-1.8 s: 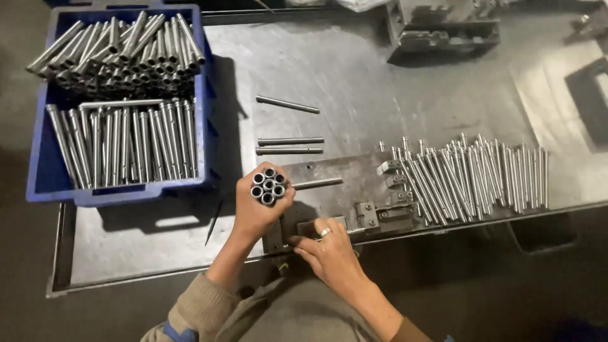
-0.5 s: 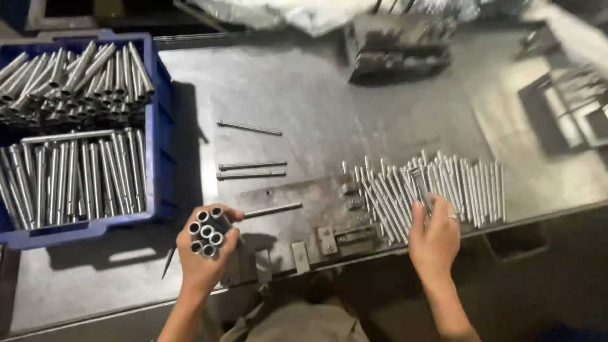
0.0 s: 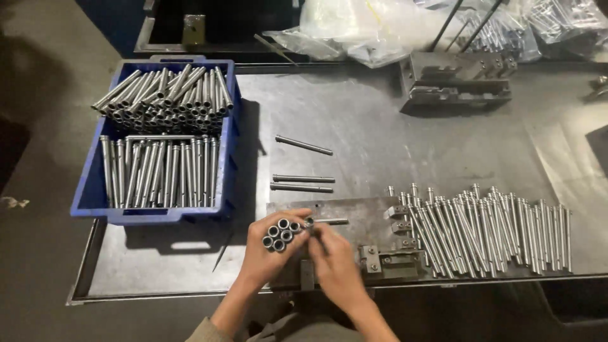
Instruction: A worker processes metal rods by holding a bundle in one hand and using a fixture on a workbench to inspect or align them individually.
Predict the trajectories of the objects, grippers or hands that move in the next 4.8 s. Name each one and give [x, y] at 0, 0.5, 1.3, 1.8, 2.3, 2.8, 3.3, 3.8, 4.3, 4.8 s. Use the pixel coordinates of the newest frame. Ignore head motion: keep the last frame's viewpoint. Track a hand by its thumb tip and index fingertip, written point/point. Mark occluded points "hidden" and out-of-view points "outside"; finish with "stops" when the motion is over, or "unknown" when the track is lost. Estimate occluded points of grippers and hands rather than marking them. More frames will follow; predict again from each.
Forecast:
bundle of steel tubes: [281, 235] [271, 232] [281, 230] [290, 230] [267, 220] [269, 225] [265, 216] [271, 222] [278, 227] [279, 233]
flanged steel tube: [313, 233] [327, 276] [398, 298] [397, 288] [480, 224] hidden hidden hidden hidden hidden
flanged steel tube: hidden hidden hidden hidden hidden [309, 271] [330, 268] [431, 286] [409, 292] [488, 230]
left hand: [307, 233]/[305, 227] [296, 230]/[291, 227] [304, 227]/[299, 226] [311, 225]/[305, 223] [290, 213]/[289, 215] [297, 220]/[285, 224] [291, 214]/[283, 218] [298, 218]/[288, 223] [305, 221]/[300, 219] [307, 225]/[306, 214]
right hand: [309, 237]/[303, 234] [301, 274]/[298, 275] [399, 276]/[389, 299] [398, 273]/[388, 296] [447, 236]/[483, 224] [320, 271]/[307, 267] [299, 276]/[293, 269] [435, 293]/[417, 296] [409, 293]/[400, 312] [470, 242]/[501, 233]

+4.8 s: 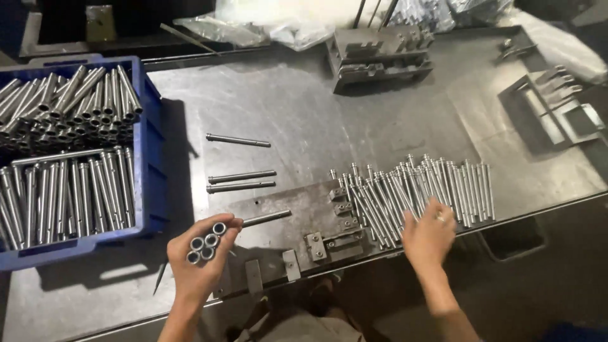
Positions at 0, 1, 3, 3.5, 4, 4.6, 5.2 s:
bundle of steel tubes: [205, 244] [194, 238] hidden [231, 227] [195, 245] stops
flanged steel tube: hidden hidden hidden hidden [270, 295] [292, 294] [347, 277]
left hand: [237, 230]/[234, 218] [222, 227]/[215, 240] unknown
right hand: [409, 212]/[434, 198] [251, 285]/[240, 278] [410, 184]/[431, 165] unknown

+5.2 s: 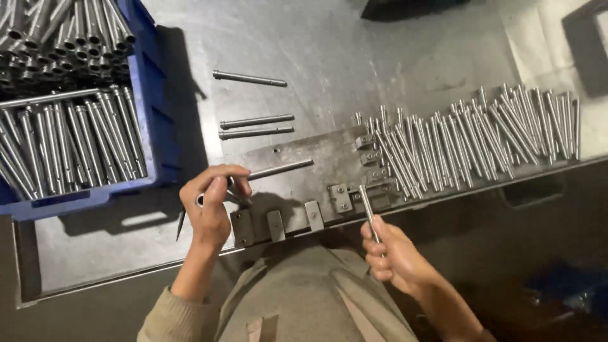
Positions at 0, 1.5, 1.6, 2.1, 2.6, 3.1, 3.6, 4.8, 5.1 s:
bundle of steel tubes: [217, 195] [217, 191] [226, 184] [230, 183] [236, 176] [222, 188] hidden hidden hidden
flanged steel tube: hidden [294, 209] [303, 228] [370, 226] [375, 223] [414, 165] hidden hidden hidden
flanged steel tube: hidden hidden hidden hidden hidden hidden [295, 263] [376, 219] [371, 224]
flanged steel tube: hidden hidden hidden hidden hidden hidden [201, 198] [227, 199] [225, 191]
left hand: [224, 176]/[249, 175] [218, 183]/[245, 176] [218, 182]/[244, 172] [225, 180]/[250, 175] [227, 173]/[245, 164] [208, 194]/[225, 160] [191, 186]/[233, 190] [222, 189]/[251, 194] [221, 181]/[247, 186]
right hand: [375, 214]/[370, 236] [269, 224]/[256, 217] [267, 247]/[259, 240] [373, 213]/[367, 234] [374, 207]/[374, 233] [395, 166]/[398, 153] [280, 267]/[273, 260] [375, 212]/[374, 235] [367, 208]/[371, 235]

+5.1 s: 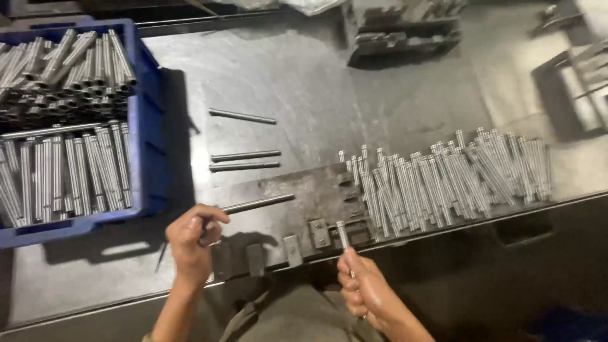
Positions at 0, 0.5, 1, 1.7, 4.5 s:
flanged steel tube: [351, 264] [396, 208] hidden hidden hidden
flanged steel tube: [202, 228] [197, 234] [250, 253] [270, 261] [350, 230]
left hand: [198, 218]/[226, 223] [190, 224]/[221, 226] [179, 215]/[182, 191] [131, 147]/[91, 135] [111, 175]/[76, 156]
right hand: [347, 248]/[350, 276] [390, 220]/[392, 232] [235, 256]/[241, 264] [249, 268]/[237, 253] [351, 229]/[344, 223]

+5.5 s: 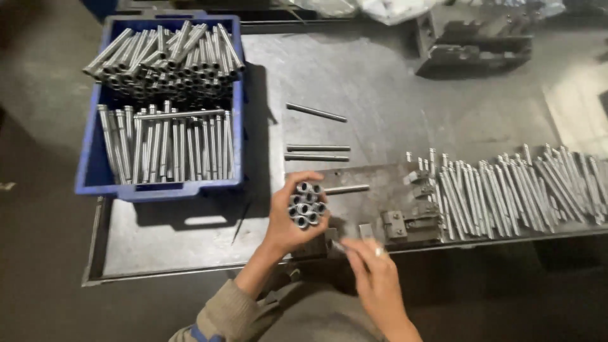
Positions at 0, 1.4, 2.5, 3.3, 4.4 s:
bundle of steel tubes: [306, 204] [301, 194] [320, 219] [313, 203] [301, 204]
flanged steel tube: [353, 253] [414, 254] [310, 151] [341, 167] [341, 167]
flanged steel tube: hidden hidden hidden [351, 194] [446, 251]
left hand: [326, 212]/[321, 182] [325, 196]/[315, 179] [340, 221]/[334, 201] [334, 207]/[328, 182] [333, 207]/[323, 197]
right hand: [351, 252]/[340, 244] [417, 251]/[411, 274] [304, 159]/[293, 153] [350, 192]/[344, 195] [445, 254]/[428, 257]

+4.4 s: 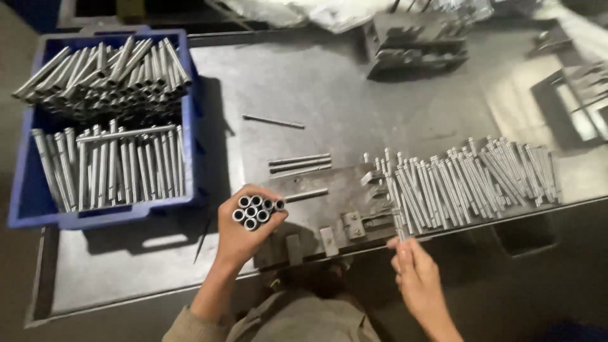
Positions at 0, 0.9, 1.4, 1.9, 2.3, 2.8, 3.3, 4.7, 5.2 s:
flanged steel tube: [404, 242] [431, 185] hidden hidden hidden hidden hidden hidden hidden
flanged steel tube: hidden hidden [285, 243] [317, 246] [343, 278] [390, 250] [380, 246] hidden hidden
flanged steel tube: hidden hidden hidden hidden hidden hidden hidden [318, 238] [402, 244]
left hand: [287, 211]/[276, 202] [287, 206]/[267, 180] [276, 204]/[262, 177] [279, 213]/[272, 209] [266, 201]/[269, 208] [280, 195]/[279, 194] [280, 196]/[281, 201] [267, 201]/[267, 199] [272, 200]/[273, 199]
right hand: [402, 246]/[388, 250] [410, 200]/[433, 186] [297, 257]/[287, 255] [303, 257]/[281, 243] [327, 281]/[314, 279] [393, 251]/[386, 272] [380, 245]/[382, 268] [295, 251]/[278, 240] [405, 252]/[390, 256]

